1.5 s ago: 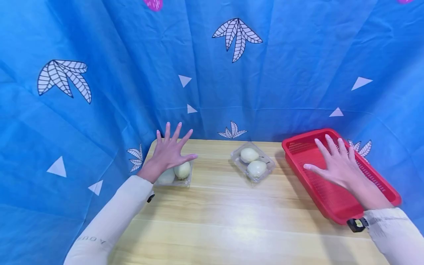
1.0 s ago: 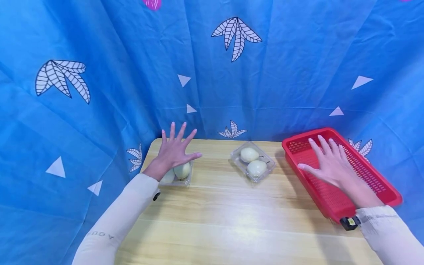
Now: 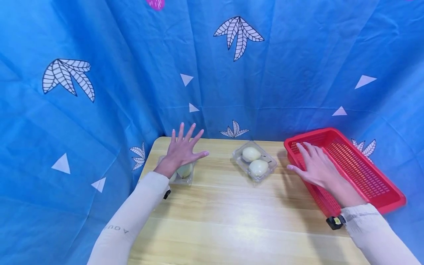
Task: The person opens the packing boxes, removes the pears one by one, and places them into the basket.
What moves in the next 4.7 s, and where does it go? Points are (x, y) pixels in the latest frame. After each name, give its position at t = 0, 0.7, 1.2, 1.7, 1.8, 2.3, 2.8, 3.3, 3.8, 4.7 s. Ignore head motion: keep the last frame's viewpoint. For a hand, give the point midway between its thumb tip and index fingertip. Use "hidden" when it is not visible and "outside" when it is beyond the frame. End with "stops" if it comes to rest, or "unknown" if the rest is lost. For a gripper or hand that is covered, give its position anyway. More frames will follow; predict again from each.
right hand: (291, 156) (286, 157) (281, 160) (279, 162) (279, 163) (277, 165) (274, 168) (273, 169) (272, 173) (266, 177)

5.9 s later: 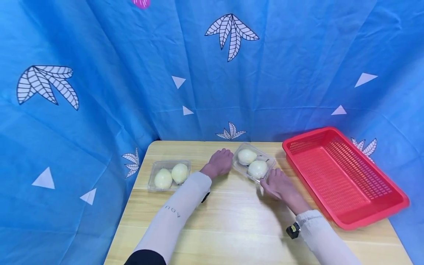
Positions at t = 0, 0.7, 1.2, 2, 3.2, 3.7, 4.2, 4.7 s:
clear plastic box with two pears: (252, 163) (250, 164) (249, 165) (245, 169) (242, 174) (241, 176) stops
left hand: (227, 159) (223, 165) (223, 168) (220, 175) (216, 184) (216, 187) stops
right hand: (266, 177) (265, 177) (265, 179) (263, 181) (260, 186) stops

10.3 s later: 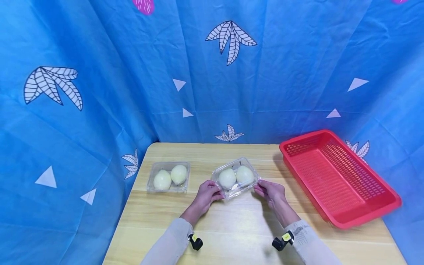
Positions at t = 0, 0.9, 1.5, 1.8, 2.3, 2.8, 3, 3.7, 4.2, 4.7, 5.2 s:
right hand: (256, 182) (246, 185) (244, 187) (243, 187) (240, 190) (240, 191) (239, 191) (240, 190) (239, 191) stops

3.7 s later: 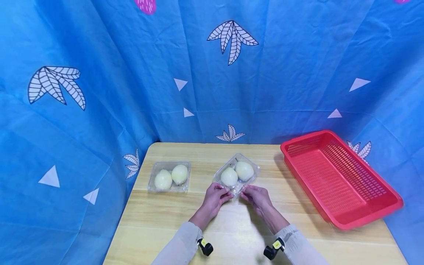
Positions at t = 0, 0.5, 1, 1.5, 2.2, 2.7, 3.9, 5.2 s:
left hand: (223, 189) (223, 188) (223, 188) (223, 188) (223, 188) (223, 188) (221, 186) (218, 180)
right hand: (241, 189) (240, 190) (240, 190) (237, 191) (238, 192) (238, 192) (246, 190) (260, 183)

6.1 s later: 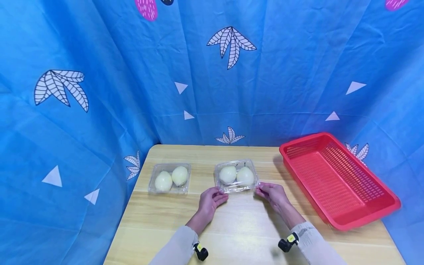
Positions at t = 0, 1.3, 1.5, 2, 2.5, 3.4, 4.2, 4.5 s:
left hand: (217, 190) (240, 191) (239, 190) (239, 189) stops

